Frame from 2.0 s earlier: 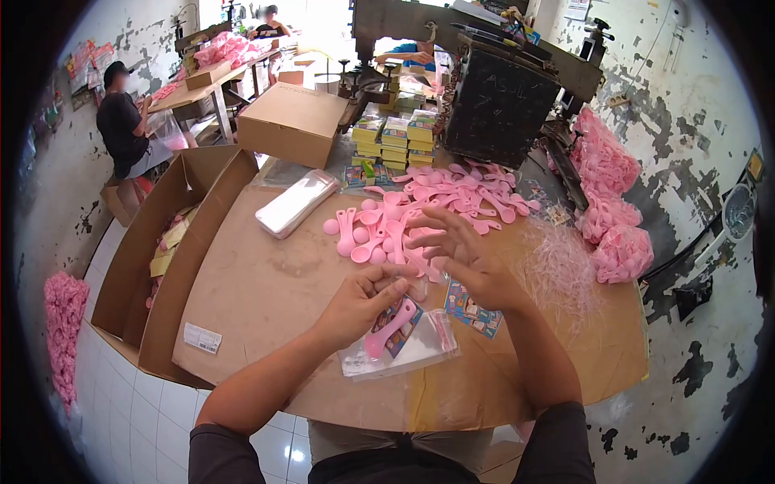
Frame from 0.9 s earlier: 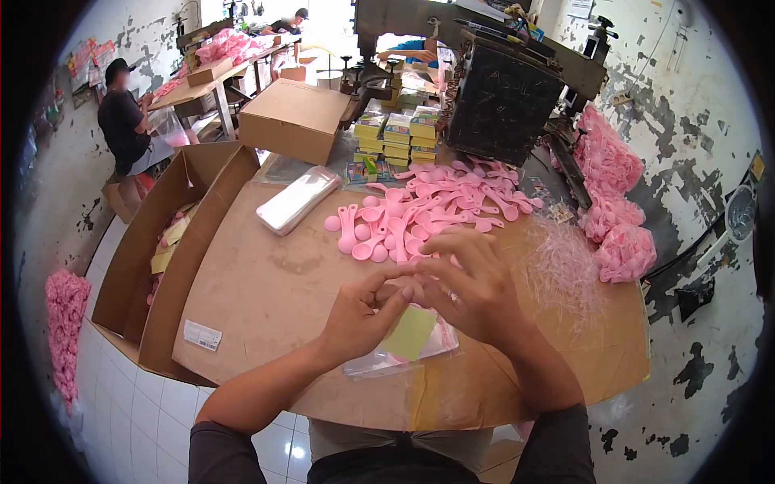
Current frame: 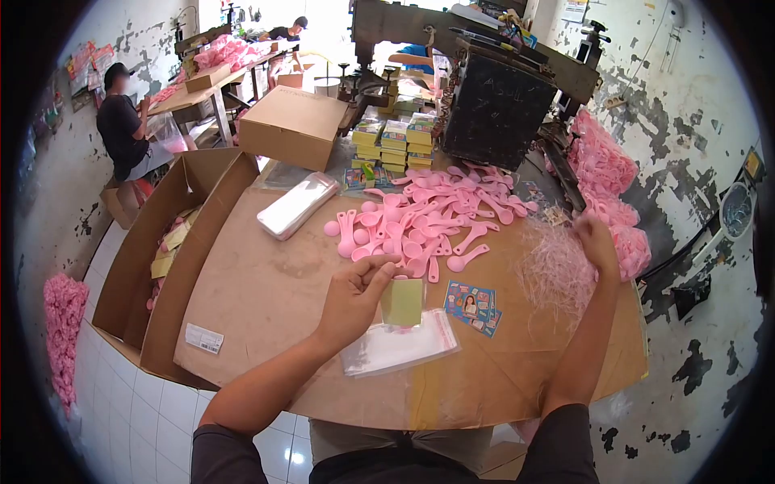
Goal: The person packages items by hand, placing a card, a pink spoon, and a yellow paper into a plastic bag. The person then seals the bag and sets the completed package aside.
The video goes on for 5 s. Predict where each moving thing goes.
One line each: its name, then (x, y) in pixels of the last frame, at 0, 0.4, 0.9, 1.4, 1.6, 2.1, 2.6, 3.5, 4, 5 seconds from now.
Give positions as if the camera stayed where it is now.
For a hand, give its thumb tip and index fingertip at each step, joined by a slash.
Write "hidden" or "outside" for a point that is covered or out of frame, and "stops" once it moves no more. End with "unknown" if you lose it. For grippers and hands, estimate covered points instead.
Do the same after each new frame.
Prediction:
clear bag packed with card and pink spoon: (403, 302) (410, 299) (417, 300) (425, 305) (421, 306) (420, 305) (420, 303) (411, 285) (174, 228) hidden
left hand: (392, 268)/(400, 261) (395, 272)/(403, 268) (399, 277)/(404, 266) (397, 282)/(409, 269) (394, 278)/(406, 270) (401, 282)/(408, 271) (402, 281)/(408, 267) (397, 277)/(398, 260) (322, 220)/(324, 206) (393, 281)/(393, 264)
right hand: (579, 228)/(579, 219) (522, 233)/(520, 218) (430, 276)/(423, 265) (441, 268)/(430, 264) (444, 271)/(429, 266) (439, 283)/(429, 272) (438, 283)/(434, 270) (445, 274)/(437, 237) (485, 300)/(480, 276) (477, 293)/(458, 280)

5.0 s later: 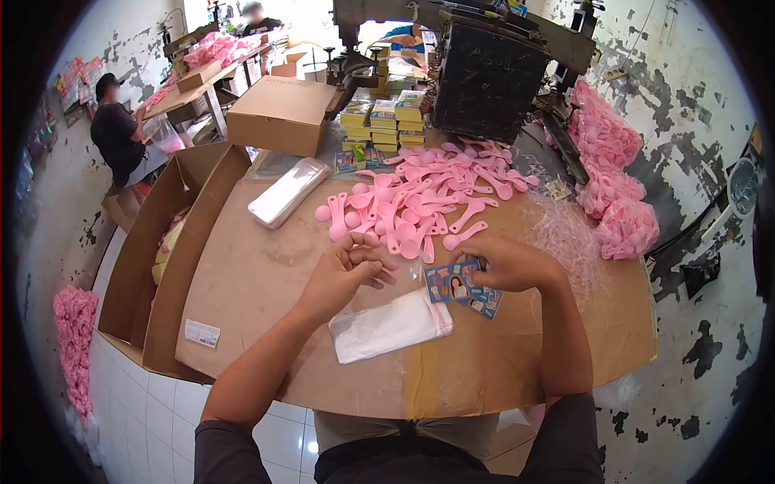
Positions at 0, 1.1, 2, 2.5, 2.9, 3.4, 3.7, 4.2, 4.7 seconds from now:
clear plastic bag: (381, 290) (394, 303) (374, 302) (379, 299) (382, 306) (384, 314) (388, 317) (402, 307) (411, 303)
blue printed card with yellow back: (454, 281) (420, 283) (382, 289) (383, 290) (386, 297) (388, 307) (392, 311) (402, 305) (408, 306)
pink plastic spoon: (465, 235) (465, 235) (449, 241) (436, 248) (426, 258) (425, 261) (402, 292) (405, 313) (398, 331)
left hand: (381, 264)/(381, 246) (401, 286)/(403, 257) (388, 266)/(390, 250) (390, 266)/(391, 250) (393, 272)/(398, 260) (397, 277)/(404, 266) (403, 284)/(411, 272) (402, 290)/(414, 265) (401, 286)/(409, 262)
right hand: (473, 274)/(452, 260) (444, 272)/(420, 253) (454, 250)/(447, 238) (466, 250)/(448, 241) (461, 250)/(443, 246) (448, 240)/(435, 233) (422, 261)/(404, 238) (426, 283)/(421, 277) (421, 264)/(418, 249)

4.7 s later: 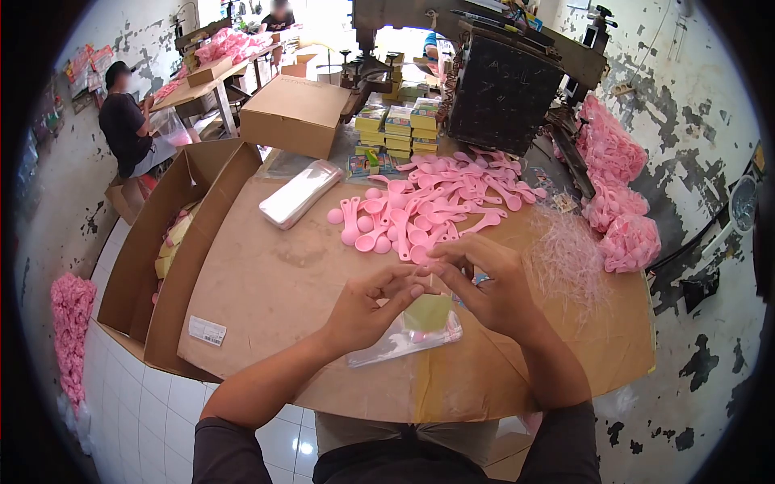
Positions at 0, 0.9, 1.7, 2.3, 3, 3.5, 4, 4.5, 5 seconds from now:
clear plastic bag: (427, 309) (415, 335) (417, 309) (414, 303) (411, 301) (418, 294) (420, 297) (419, 299) (417, 288)
blue printed card with yellow back: (427, 311) (415, 336) (415, 314) (414, 305) (411, 299) (418, 293) (420, 297) (419, 296) (417, 285)
pink plastic spoon: (417, 335) (403, 362) (409, 347) (414, 335) (416, 327) (417, 321) (416, 328) (417, 328) (415, 321)
left hand: (418, 292)/(426, 269) (418, 307)/(424, 272) (409, 284)/(418, 264) (403, 272)/(407, 249) (398, 262)/(402, 245) (402, 266)/(410, 260) (398, 269)/(408, 260) (401, 270)/(411, 263) (394, 263)/(405, 252)
right hand: (441, 271)/(438, 256) (430, 289)/(429, 264) (528, 223)/(528, 230) (583, 217)/(585, 204) (421, 288)/(411, 259) (435, 268)/(425, 255) (444, 265)/(432, 256) (440, 271)/(432, 263) (430, 281)/(419, 261)

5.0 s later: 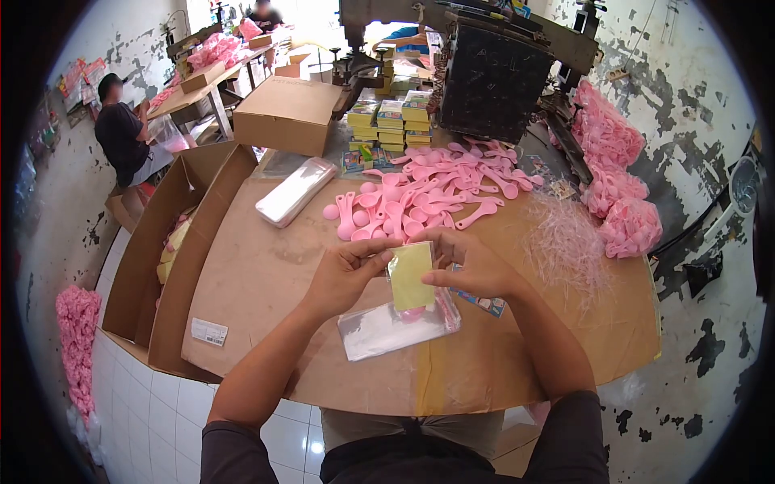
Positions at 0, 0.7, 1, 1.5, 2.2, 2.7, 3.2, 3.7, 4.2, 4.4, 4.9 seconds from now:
clear plastic bag: (412, 280) (182, 178) hidden hidden hidden hidden hidden hidden hidden hidden hidden
blue printed card with yellow back: (412, 276) (181, 179) hidden hidden hidden hidden hidden hidden hidden hidden hidden
clear plastic bag: hidden hidden (398, 321) (401, 317) (399, 312) (404, 322) (393, 312) (396, 314) (397, 321) (399, 321) (415, 302)
blue printed card with yellow back: (470, 283) (470, 283) (473, 282) (455, 288) (459, 266) (435, 292) (401, 302) (401, 305) (404, 313) (404, 314) (410, 305)
pink plastic spoon: (478, 212) (478, 212) (478, 212) (478, 212) (478, 212) (478, 212) (466, 232) (451, 256) (430, 268) (403, 316) (412, 309)
left hand: (388, 255)/(399, 244) (242, 183)/(253, 170) (409, 307)/(404, 283) (404, 295)/(400, 286) (412, 288)/(413, 270) (422, 306)/(424, 278) (413, 289)/(417, 267) (419, 291)/(423, 270) (419, 288)/(426, 275) (416, 284)/(424, 272) (405, 288)/(419, 256)
right hand: (425, 271)/(413, 252) (474, 264)/(472, 240) (484, 282)/(481, 263) (465, 284)/(459, 271) (468, 267)/(467, 246) (448, 291)/(443, 267) (469, 237)/(464, 225) (453, 245)/(451, 215) (439, 257)/(445, 225) (440, 268)/(429, 253) (438, 280)/(434, 265)

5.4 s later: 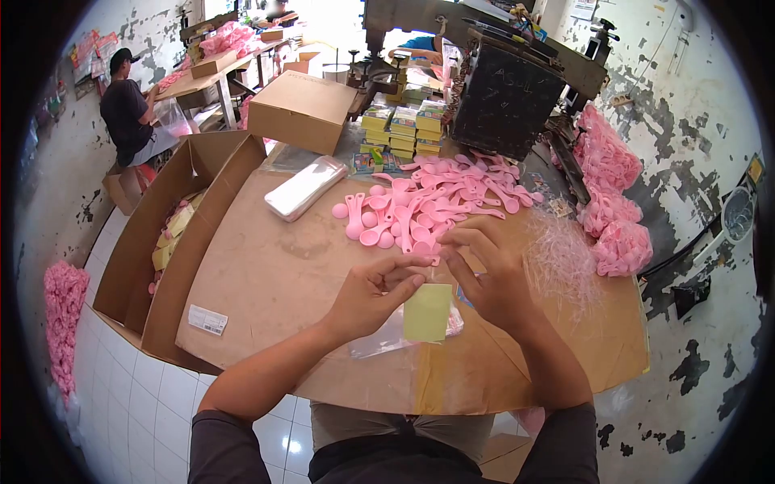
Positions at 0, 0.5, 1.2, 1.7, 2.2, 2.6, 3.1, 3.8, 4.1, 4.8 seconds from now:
clear plastic bag: (427, 310) (416, 322) (422, 299) (422, 296) (428, 295) (429, 300) (429, 298) (428, 300) (427, 298) (248, 153)
blue printed card with yellow back: (427, 312) (416, 324) (422, 299) (422, 294) (428, 294) (429, 298) (429, 296) (428, 296) (427, 294) (240, 155)
pink plastic spoon: hidden hidden hidden (414, 328) (421, 326) (426, 326) (420, 326) (420, 328) (419, 326) (274, 140)
left hand: (419, 280)/(430, 264) (420, 291)/(423, 267) (411, 266)/(412, 242) (407, 257)/(409, 237) (415, 269)/(419, 264) (404, 251)/(412, 241) (414, 271)/(422, 264) (414, 276)/(421, 266) (412, 276)/(420, 263) (264, 177)/(277, 166)
right hand: (445, 261)/(446, 246) (427, 274)/(431, 259) (585, 246)/(583, 222) (433, 288)/(424, 260) (446, 277)/(439, 268) (446, 282)/(437, 272) (453, 273)/(445, 268) (451, 277)/(443, 270) (449, 279)/(442, 265) (478, 269)/(474, 255)

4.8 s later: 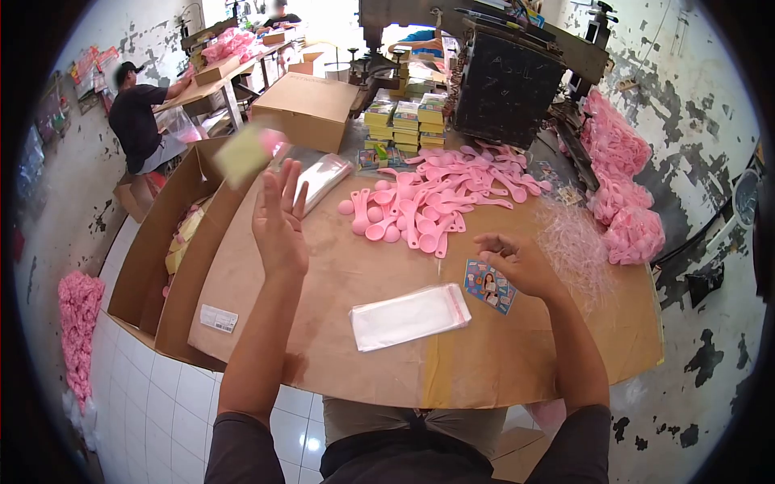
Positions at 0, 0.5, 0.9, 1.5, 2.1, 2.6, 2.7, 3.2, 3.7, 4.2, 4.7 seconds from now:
clear plastic bag: (409, 317) (413, 311) (414, 307) (413, 295) (411, 317) (411, 318) (411, 318) (412, 309) (406, 309) (403, 301) (402, 297)
blue printed card with yellow back: (488, 283) (486, 282) (484, 275) (467, 281) (455, 293) (455, 297) (452, 296) (451, 275) (416, 298) (411, 292) (410, 287)
pink plastic spoon: (493, 202) (493, 202) (493, 202) (493, 202) (493, 202) (493, 202) (493, 202) (493, 202) (493, 202) (490, 200) (460, 247)
left hand: (264, 177)/(278, 166) (414, 291)/(409, 271) (423, 294)/(418, 281) (418, 271)/(420, 257) (429, 297)/(437, 270) (431, 295)/(437, 262) (433, 297)/(439, 264) (431, 286)/(433, 262) (425, 278)/(428, 258) (420, 269)/(422, 259) (417, 267)/(419, 251)
right hand: (483, 259)/(479, 245) (495, 282)/(492, 268) (490, 271)/(484, 262) (474, 277)/(468, 264) (465, 285)/(458, 272) (463, 288)/(457, 278) (457, 291)/(452, 277) (457, 282)/(462, 254) (465, 237)/(454, 221) (474, 222)/(465, 205) (479, 255)/(466, 241)

